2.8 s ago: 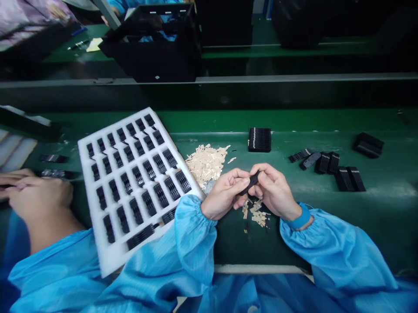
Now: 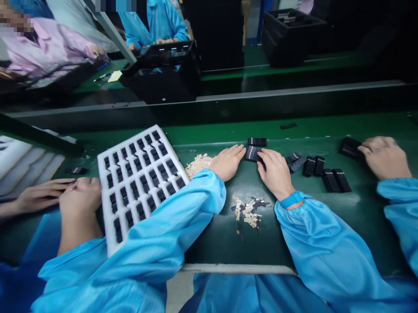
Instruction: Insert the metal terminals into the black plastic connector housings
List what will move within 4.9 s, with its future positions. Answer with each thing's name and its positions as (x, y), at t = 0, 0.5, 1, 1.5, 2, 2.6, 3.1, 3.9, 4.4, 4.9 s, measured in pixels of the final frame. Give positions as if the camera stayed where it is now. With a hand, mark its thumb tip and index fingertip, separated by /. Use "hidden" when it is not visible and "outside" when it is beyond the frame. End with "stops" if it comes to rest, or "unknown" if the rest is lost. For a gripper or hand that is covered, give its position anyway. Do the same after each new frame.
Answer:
stack of black connector housings: (255, 150) (254, 151) (251, 151) (247, 160) (252, 163) (252, 159) stops
left hand: (233, 160)/(245, 150) (224, 167)/(226, 159) (229, 171)/(226, 165) (230, 169)/(229, 161) (237, 184)/(240, 180) (235, 178)/(238, 173) (222, 165)/(227, 167) (220, 166)/(228, 165) (224, 169)/(227, 167) (226, 170)/(229, 165)
right hand: (260, 163)/(256, 154) (255, 158)/(254, 146) (253, 146)/(253, 142) (243, 170)/(245, 148) (249, 175)/(248, 156) (251, 172)/(251, 171) (239, 246)/(234, 241) (239, 201)/(243, 197) (241, 198)/(240, 197) (242, 201)/(240, 199)

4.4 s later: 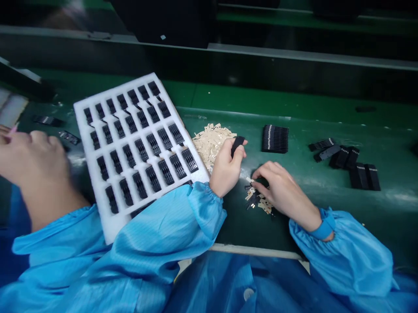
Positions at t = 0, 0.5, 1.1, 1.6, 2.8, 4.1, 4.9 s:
black plastic connector housing: (237, 145) (240, 146) (248, 160) (248, 166) (251, 165) (242, 157) (248, 165)
thin black and gold terminal strip: hidden (252, 182) (261, 171) (263, 170) (261, 163) (262, 159) (259, 164)
left hand: (243, 145)/(246, 144) (246, 147)/(249, 142) (261, 163)/(258, 162) (262, 170)/(248, 177) (256, 164)/(261, 163) (257, 156)/(257, 151) (254, 166)/(259, 166)
right hand: (256, 181)/(255, 180) (257, 185)/(255, 181) (265, 172)/(263, 175) (267, 168)/(264, 168) (266, 163)/(263, 165) (267, 161)/(264, 167) (262, 165)/(261, 167)

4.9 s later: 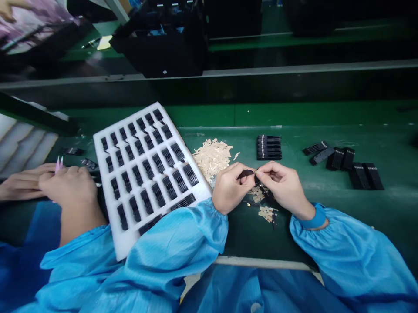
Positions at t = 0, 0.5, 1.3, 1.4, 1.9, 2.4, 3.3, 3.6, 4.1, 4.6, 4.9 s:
black plastic connector housing: (245, 175) (238, 167) (232, 162) (242, 173) (245, 174) (220, 158) (241, 169) (238, 168) (249, 166) (250, 160) (257, 170)
thin black and gold terminal strip: (255, 172) (257, 167) (258, 170) (259, 174) (255, 175) (234, 152) (255, 169) (255, 167) (269, 162) (272, 164) (268, 165)
left hand: (251, 175)/(255, 174) (243, 167)/(248, 153) (238, 165)/(242, 157) (253, 174)/(258, 165) (250, 176)/(254, 175) (230, 152)/(229, 153) (255, 170)/(250, 171) (251, 168)/(249, 172) (252, 167)/(253, 165) (248, 162)/(239, 158) (258, 177)/(254, 173)
right hand: (257, 174)/(257, 175) (261, 170)/(261, 173) (263, 171)/(263, 175) (262, 173)/(263, 178) (259, 175)/(257, 177) (248, 169)/(248, 169) (262, 167)/(259, 171) (259, 169)/(257, 158) (264, 163)/(267, 165) (262, 165)/(266, 168) (262, 167)/(265, 167)

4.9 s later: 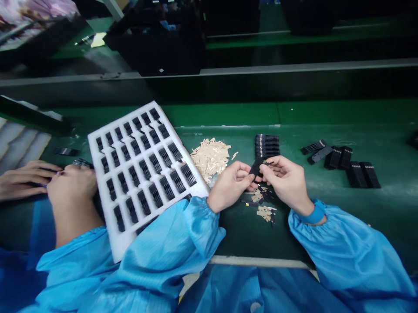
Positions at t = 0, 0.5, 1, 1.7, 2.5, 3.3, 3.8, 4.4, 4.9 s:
thin black and gold terminal strip: (266, 164) (262, 168) (262, 169) (262, 168) (257, 168) (261, 167) hidden hidden hidden
left hand: (256, 176)/(252, 172) (256, 176)/(261, 170) (258, 176)/(262, 171) (257, 176)/(260, 172) (257, 178)/(253, 177) (255, 178)/(256, 177) (256, 176)/(256, 177) (258, 174)/(258, 175) (260, 174)/(260, 181)
right hand: (260, 166)/(264, 166) (259, 171)/(261, 171) (259, 172)/(261, 171) (260, 171)/(263, 172) (262, 169)/(260, 170) (261, 169)/(264, 171) (268, 163)/(273, 154) (263, 164)/(268, 166) (263, 168)/(266, 167)

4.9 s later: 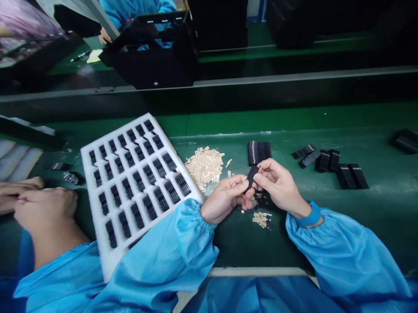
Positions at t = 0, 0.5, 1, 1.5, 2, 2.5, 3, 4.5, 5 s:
black plastic connector housing: (251, 177) (251, 177) (253, 177) (251, 176) (256, 186) (253, 178) (274, 127) (296, 116) (296, 116)
black plastic connector housing: hidden hidden hidden hidden hidden hidden hidden (233, 166) (217, 158)
left hand: (253, 181)/(253, 187) (250, 180)/(254, 186) (252, 181)/(254, 187) (250, 179)/(255, 184) (253, 187)/(257, 195) (251, 180)/(253, 187) (246, 172)/(254, 179) (246, 176)/(239, 175) (224, 161)/(225, 160)
right hand: (254, 175)/(258, 174) (261, 166)/(264, 170) (260, 166)/(263, 171) (261, 165)/(256, 162) (262, 171)/(258, 182) (249, 178)/(247, 169) (276, 151)/(275, 152) (259, 159)/(257, 164) (246, 180)/(246, 179)

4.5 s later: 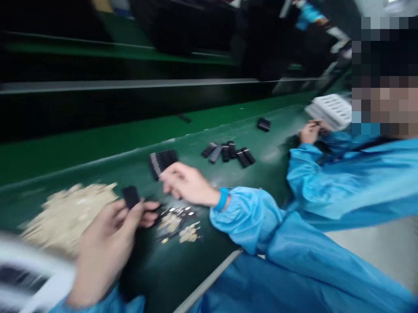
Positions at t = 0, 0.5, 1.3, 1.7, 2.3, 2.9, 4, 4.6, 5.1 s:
black plastic connector housing: (131, 198) (96, 200) (96, 200) (117, 198) (145, 208) (143, 204) (131, 203) (140, 205) (153, 205)
thin black and gold terminal strip: hidden hidden (175, 212) (172, 210) (161, 203) (158, 205) (158, 190) (159, 200) (163, 200)
left hand: (153, 201)/(148, 203) (110, 199)/(114, 196) (105, 200)/(114, 199) (129, 197)/(137, 195) (161, 205)/(163, 204) (152, 202)/(153, 205) (131, 208)/(130, 215) (150, 205)/(152, 209) (157, 209)/(160, 208)
right hand: (157, 177)/(164, 181) (159, 205)/(161, 203) (177, 220)/(178, 208) (170, 213)/(177, 209) (159, 208)/(148, 200) (156, 209)/(159, 207) (158, 192)/(165, 192) (166, 198)/(164, 197) (168, 201)/(166, 205)

